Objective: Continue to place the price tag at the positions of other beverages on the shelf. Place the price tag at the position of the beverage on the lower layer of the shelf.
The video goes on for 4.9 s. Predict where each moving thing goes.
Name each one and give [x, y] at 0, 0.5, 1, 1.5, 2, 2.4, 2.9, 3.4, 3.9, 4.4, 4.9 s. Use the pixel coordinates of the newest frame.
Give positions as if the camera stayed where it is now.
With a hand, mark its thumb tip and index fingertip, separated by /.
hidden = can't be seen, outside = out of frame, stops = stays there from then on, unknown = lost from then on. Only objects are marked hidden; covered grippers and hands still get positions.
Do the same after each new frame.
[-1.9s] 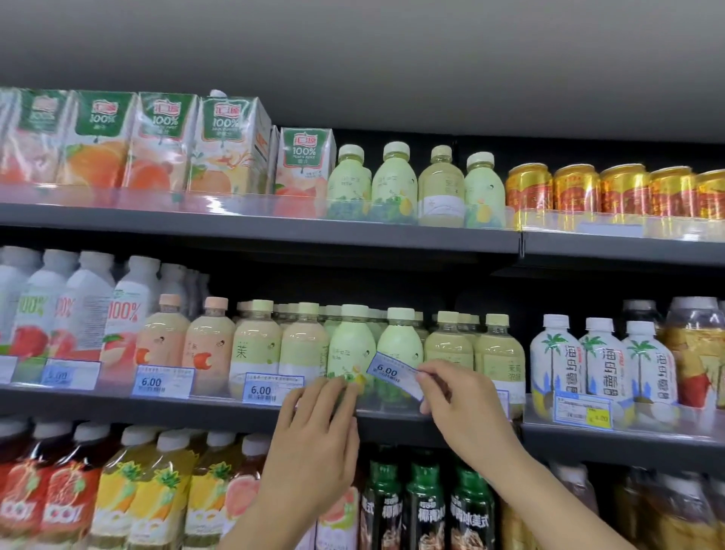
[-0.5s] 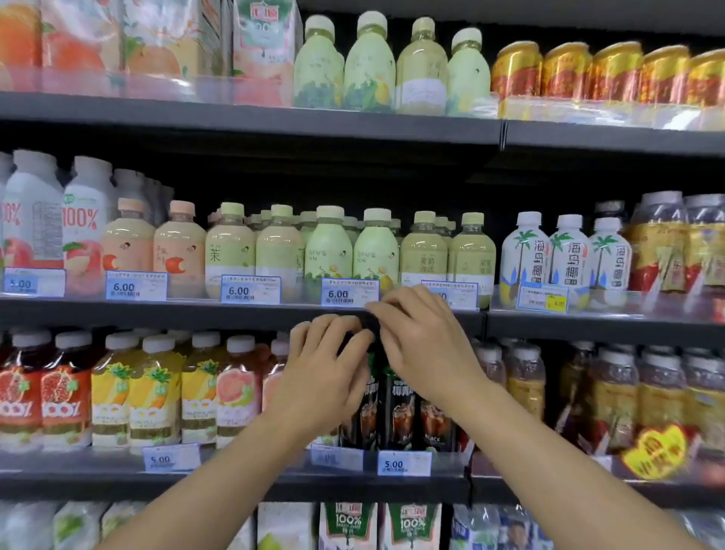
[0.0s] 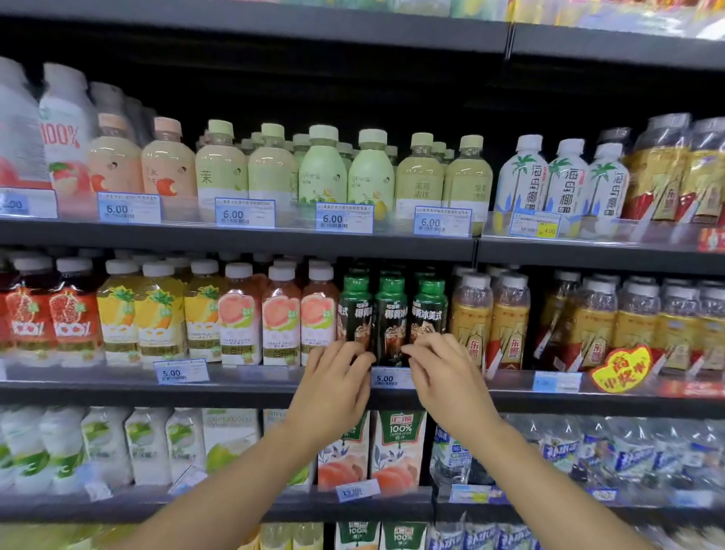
blue and white 5.00 price tag: [393, 379] [393, 379] [393, 379] [393, 378] [375, 364] [361, 364] [373, 359] [366, 357] [357, 340] [324, 348] [312, 350]
left hand: [366, 374]/[368, 360] [358, 384]/[359, 365] [344, 379]/[342, 354] [328, 383]/[320, 361] [365, 368]/[354, 334] [358, 368]/[352, 339] [311, 363]/[310, 346] [318, 369]/[320, 368] [316, 362]/[331, 359] [274, 420]/[281, 409] [271, 414]/[280, 402]
right hand: [415, 364]/[406, 348] [419, 380]/[411, 362] [416, 380]/[408, 365] [414, 372]/[413, 374] [398, 354]/[390, 354] [383, 355]/[376, 350] [388, 356]/[381, 349] [380, 353]/[373, 347] [372, 341]/[364, 331] [341, 353]/[335, 352] [327, 357]/[318, 354]

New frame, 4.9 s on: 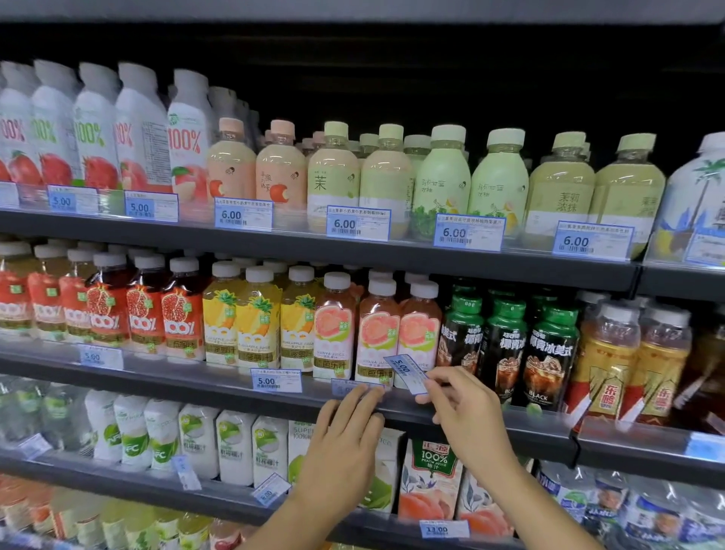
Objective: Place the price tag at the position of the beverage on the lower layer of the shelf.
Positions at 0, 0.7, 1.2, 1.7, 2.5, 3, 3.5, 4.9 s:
blue and white 5.00 price tag: [409, 373] [398, 401] [411, 402] [397, 401] stops
blue and white 6.00 price tag: hidden hidden hidden [550, 403] [508, 405] [505, 417] [513, 417] [513, 417]
blue and white 5.00 price tag: [276, 381] [276, 381] [276, 381] [276, 381] [276, 381] [276, 381] [276, 381] [276, 396]
left hand: [365, 439]/[373, 425] [371, 437]/[381, 425] [406, 418]/[410, 416] [505, 469]/[508, 422] [505, 462]/[511, 433] [501, 452]/[505, 425] [361, 414]/[353, 413] [250, 390]/[247, 410]
right hand: [430, 385]/[423, 382] [426, 417]/[409, 395] [433, 420]/[420, 393] [579, 418]/[571, 412] [538, 423]/[525, 402] [541, 432]/[525, 403] [385, 396]/[378, 387] [270, 381]/[267, 358]

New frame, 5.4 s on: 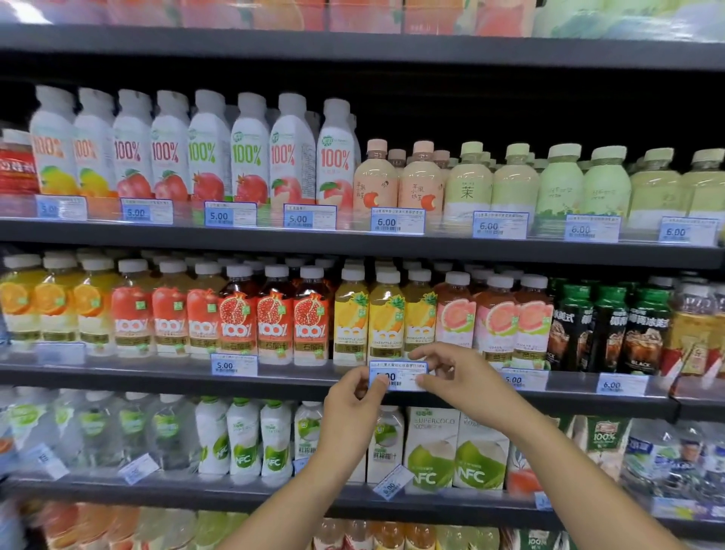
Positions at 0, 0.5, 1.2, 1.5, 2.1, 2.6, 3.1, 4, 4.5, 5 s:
blue and white 5.00 price tag: [398, 375] [416, 365] [428, 334] [434, 339] [409, 342] [387, 353] [387, 372] stops
blue and white 5.00 price tag: [417, 387] [417, 387] [417, 374] [422, 375] [390, 406] [394, 396] [397, 396] [349, 390] [264, 373] [282, 376]
blue and white 5.00 price tag: [234, 365] [234, 365] [234, 365] [234, 365] [234, 365] [234, 365] [234, 365] [234, 365] [280, 363] [269, 361]
left hand: [383, 374]/[389, 387] [362, 408]/[364, 382] [385, 386]/[386, 362] [411, 366]/[412, 360] [363, 407]/[370, 397] [363, 402]/[368, 391] [364, 407]/[371, 390] [341, 383]/[345, 374] [239, 368]/[233, 353] [226, 367]/[227, 356]
right hand: [416, 374]/[407, 356] [434, 361]/[424, 355] [447, 344]/[440, 340] [453, 350]/[445, 347] [426, 352]/[421, 345] [409, 359]/[399, 351] [406, 375]/[393, 361] [364, 379]/[351, 364] [289, 355]/[282, 340] [277, 360]/[270, 344]

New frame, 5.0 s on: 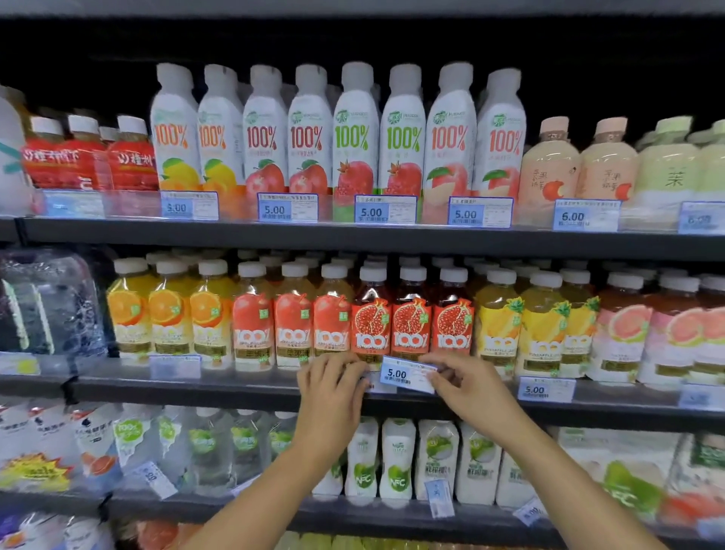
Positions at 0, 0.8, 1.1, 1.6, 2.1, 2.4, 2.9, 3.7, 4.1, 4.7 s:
blue and white 5.00 price tag: [378, 383] [398, 412] [397, 416] [401, 405] [404, 406] [403, 405] [341, 390] [301, 385] [279, 372] [222, 356]
blue and white 5.00 price tag: [409, 375] [425, 352] [423, 355] [416, 358] [410, 385] [408, 382] [410, 382] stops
left hand: [360, 383]/[362, 370] [373, 425]/[374, 422] [372, 427]/[373, 428] [374, 419]/[373, 417] [379, 417]/[378, 416] [385, 405]/[380, 409] [315, 374]/[324, 374] [253, 412]/[259, 379] [205, 396]/[211, 367] [166, 367]/[164, 355]
right hand: [429, 377]/[418, 358] [447, 366]/[439, 358] [445, 368]/[437, 360] [439, 367]/[428, 363] [445, 400]/[417, 374] [433, 386]/[415, 360] [364, 378]/[355, 374] [322, 372]/[313, 373] [302, 365]/[293, 361] [246, 358]/[233, 351]

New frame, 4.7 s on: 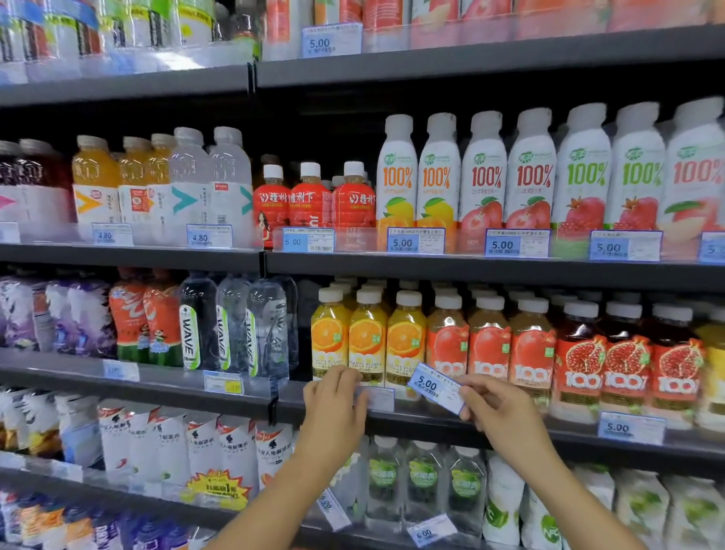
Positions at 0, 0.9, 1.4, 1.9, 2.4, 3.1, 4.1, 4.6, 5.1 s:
blue and white 5.00 price tag: [438, 388] [424, 373] [397, 372] [374, 370] [360, 387] [388, 402] [363, 398] stops
blue and white 5.00 price tag: [374, 398] [375, 374] [370, 393] [365, 412] [360, 431] hidden [493, 402] [489, 413] [491, 413]
left hand: [363, 395]/[363, 383] [347, 369]/[361, 369] [334, 439]/[346, 429] [333, 441]/[346, 425] [338, 434]/[347, 423] [366, 416]/[374, 414] [476, 458]/[477, 433] [471, 481]/[479, 458] outside
right hand: [464, 391]/[453, 384] [443, 387]/[433, 376] [414, 382]/[406, 377] [389, 381]/[380, 374] [377, 402]/[362, 386] [381, 416]/[374, 414] [517, 404]/[503, 397] [518, 449]/[506, 407] outside/[452, 543]

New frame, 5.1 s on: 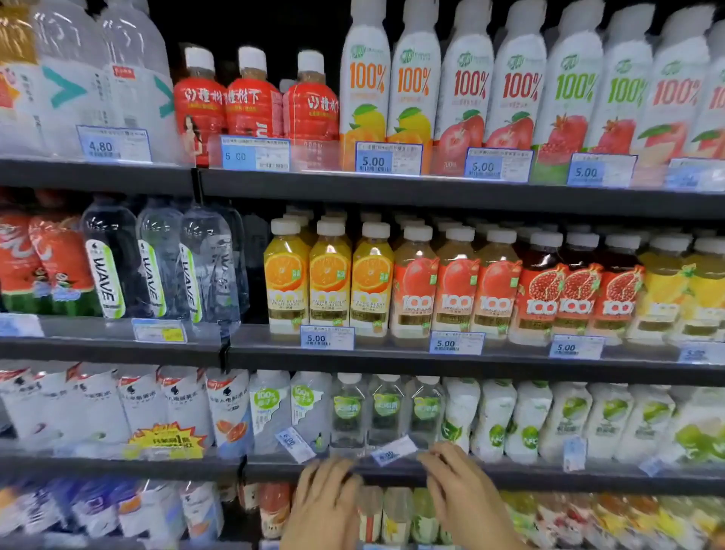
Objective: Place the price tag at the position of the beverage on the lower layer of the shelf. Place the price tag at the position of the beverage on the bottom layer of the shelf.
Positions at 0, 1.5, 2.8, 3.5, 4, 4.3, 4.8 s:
blue and white 6.00 price tag: [294, 445] [291, 445] [500, 470] [653, 486] [669, 468] [645, 455] [629, 454]
left hand: [353, 526]/[358, 486] [281, 440]/[282, 436] [469, 477]/[469, 464] [598, 502]/[593, 489] [572, 532]/[584, 491] [590, 519]/[601, 482] [616, 519]/[606, 505]
right hand: [430, 488]/[416, 463] [321, 444]/[323, 424] [515, 469]/[508, 465] [665, 483]/[651, 477] [684, 471]/[670, 467] [654, 464]/[649, 461] [642, 456]/[634, 457]

